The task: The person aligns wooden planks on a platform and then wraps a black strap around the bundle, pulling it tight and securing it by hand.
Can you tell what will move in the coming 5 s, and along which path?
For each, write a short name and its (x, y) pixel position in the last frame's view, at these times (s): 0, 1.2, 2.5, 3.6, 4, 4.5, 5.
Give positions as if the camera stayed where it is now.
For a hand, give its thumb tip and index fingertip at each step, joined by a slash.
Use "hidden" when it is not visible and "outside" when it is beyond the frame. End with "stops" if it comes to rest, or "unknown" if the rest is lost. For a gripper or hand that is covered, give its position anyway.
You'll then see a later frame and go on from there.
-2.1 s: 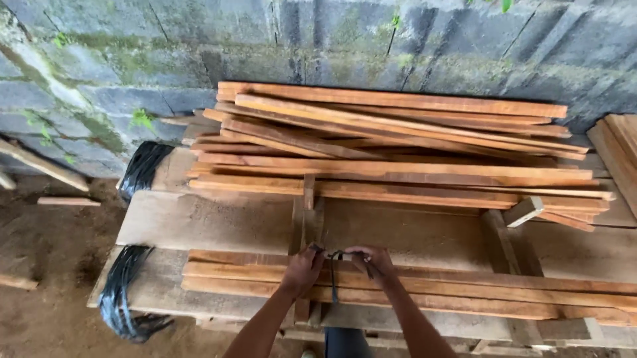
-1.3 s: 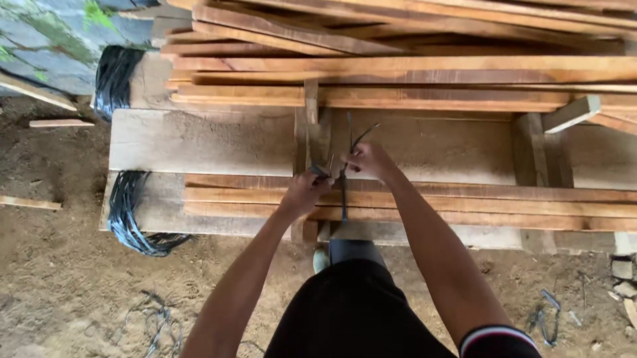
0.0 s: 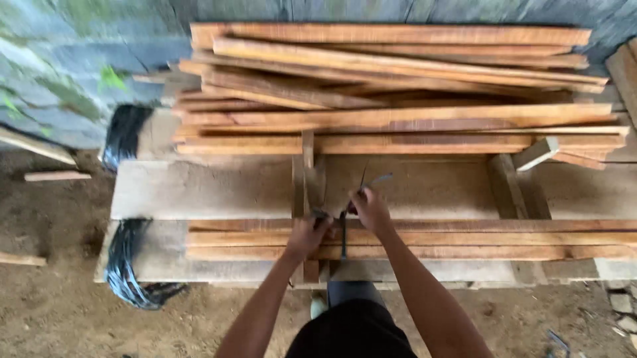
left hand: (340, 218)/(327, 228) (344, 218)/(332, 225) (337, 207)/(328, 210) (331, 205)/(324, 209) stops
right hand: (350, 194)/(355, 199) (347, 209)/(350, 209) (345, 203)/(354, 204) (354, 213)/(363, 211) (356, 215)/(361, 209) (357, 214)/(362, 209) (357, 210)/(360, 204)

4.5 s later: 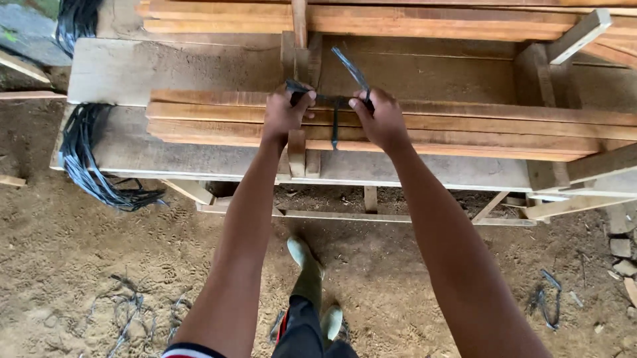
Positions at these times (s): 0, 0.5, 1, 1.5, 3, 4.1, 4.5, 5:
black plastic strap: (335, 106) (337, 98) (334, 107) (336, 102) (333, 90) (339, 119) stops
left hand: (321, 93)/(314, 96) (321, 90)/(315, 96) (326, 98)/(310, 104) (320, 96)/(309, 104) (332, 75)/(329, 80) (326, 74)/(333, 90) (324, 77)/(330, 89) (341, 73)/(343, 89)
right hand: (354, 101)/(360, 98) (353, 96)/(359, 90) (349, 102)/(358, 99) (352, 88)/(360, 95) (337, 70)/(343, 75) (328, 82)/(333, 97) (338, 76)/(336, 89) (341, 78)/(343, 87)

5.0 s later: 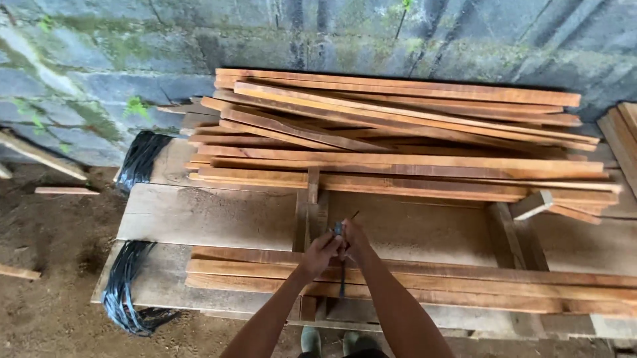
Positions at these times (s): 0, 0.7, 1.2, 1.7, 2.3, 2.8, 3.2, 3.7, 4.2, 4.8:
black plastic strap: (342, 259) (346, 270) (348, 274) (337, 262) (332, 245) (334, 255) (335, 252) (331, 253) (328, 256) (332, 250)
left hand: (344, 235)/(346, 242) (341, 256)/(342, 263) (342, 261)/(346, 264) (329, 239)/(335, 246) (329, 230)/(333, 237) (331, 235)/(330, 251) (327, 233)/(330, 246) (326, 233)/(330, 245) (323, 231)/(325, 243) (327, 229)/(330, 239)
right hand: (344, 221)/(346, 231) (339, 240)/(343, 243) (338, 244)/(341, 246) (332, 216)/(330, 227) (340, 209)/(337, 224) (337, 207)/(338, 219) (324, 221)/(324, 229) (331, 210)/(323, 229) (331, 223)/(330, 229) (326, 224)/(328, 227)

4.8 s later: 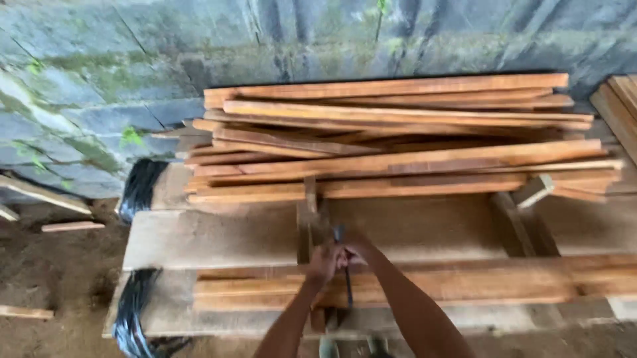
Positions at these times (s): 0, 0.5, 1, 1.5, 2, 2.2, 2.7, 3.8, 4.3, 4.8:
black plastic strap: (346, 266) (345, 269) (345, 270) (346, 273) (344, 270) (345, 272) (358, 279) (350, 274) (350, 268) (349, 284)
left hand: (339, 245)/(344, 255) (341, 251)/(341, 267) (339, 250)/(342, 270) (338, 249)/(343, 268) (335, 247)/(341, 264) (345, 249)/(347, 265) (354, 263)/(357, 269) (342, 248)/(341, 257) (340, 247)/(343, 256) (341, 267)/(344, 273)
right hand: (337, 239)/(339, 242) (350, 229)/(366, 235) (352, 233)/(347, 239) (354, 234)/(351, 244) (357, 228)/(353, 243) (355, 227)/(348, 241) (344, 221)/(345, 228) (345, 219)/(344, 231) (357, 227)/(354, 233) (328, 239)/(330, 241)

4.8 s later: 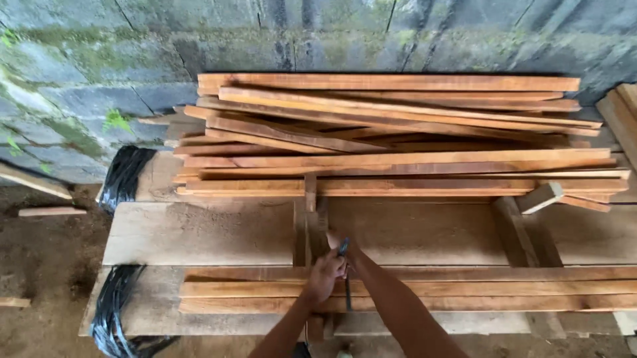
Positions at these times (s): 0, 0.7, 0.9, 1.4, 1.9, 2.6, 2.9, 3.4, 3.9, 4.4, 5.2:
black plastic strap: (346, 275) (342, 261) (340, 264) (342, 269) (342, 279) (337, 259) (337, 258) (335, 258) (336, 259) (338, 256) (337, 248)
left hand: (340, 259)/(343, 266) (334, 243)/(334, 255) (331, 243)/(329, 256) (332, 251)/(337, 253) (329, 254)/(336, 248) (332, 237)/(328, 249) (329, 235)/(330, 244) (327, 234)/(327, 244) (327, 237)/(327, 249) (329, 235)/(328, 246) (325, 229)/(328, 236)
right hand: (325, 230)/(327, 232) (338, 216)/(337, 217) (338, 219)/(340, 226) (334, 222)/(334, 226) (337, 219)/(331, 213) (333, 203)/(331, 216) (333, 203)/(332, 216) (331, 204)/(329, 220) (330, 204)/(331, 217) (334, 206)/(332, 217) (351, 215)/(355, 229)

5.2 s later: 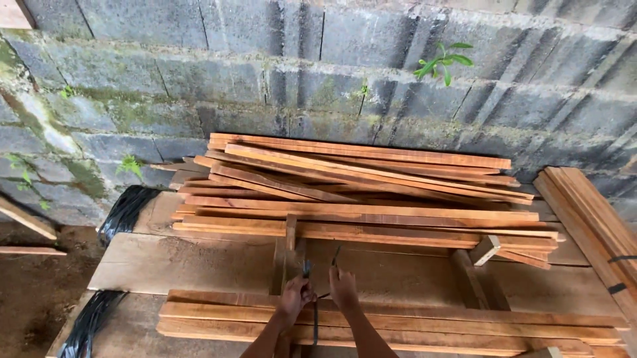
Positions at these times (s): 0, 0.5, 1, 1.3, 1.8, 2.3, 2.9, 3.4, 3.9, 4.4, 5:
left hand: (305, 280)/(308, 287) (308, 288)/(308, 285) (308, 283)/(303, 282) (305, 281)/(302, 280) (304, 278)/(302, 282) (306, 282)/(303, 283) (305, 278)/(304, 280) (306, 278)/(305, 278) (303, 279)/(300, 276) (308, 273)/(309, 277) (316, 272)/(319, 286)
right hand: (331, 270)/(334, 284) (332, 270)/(334, 283) (333, 267)/(332, 285) (335, 268)/(333, 284) (335, 270)/(333, 284) (337, 269)/(337, 285) (335, 268)/(330, 283) (336, 267)/(332, 284) (332, 265)/(332, 282) (328, 263)/(327, 268) (314, 255)/(316, 264)

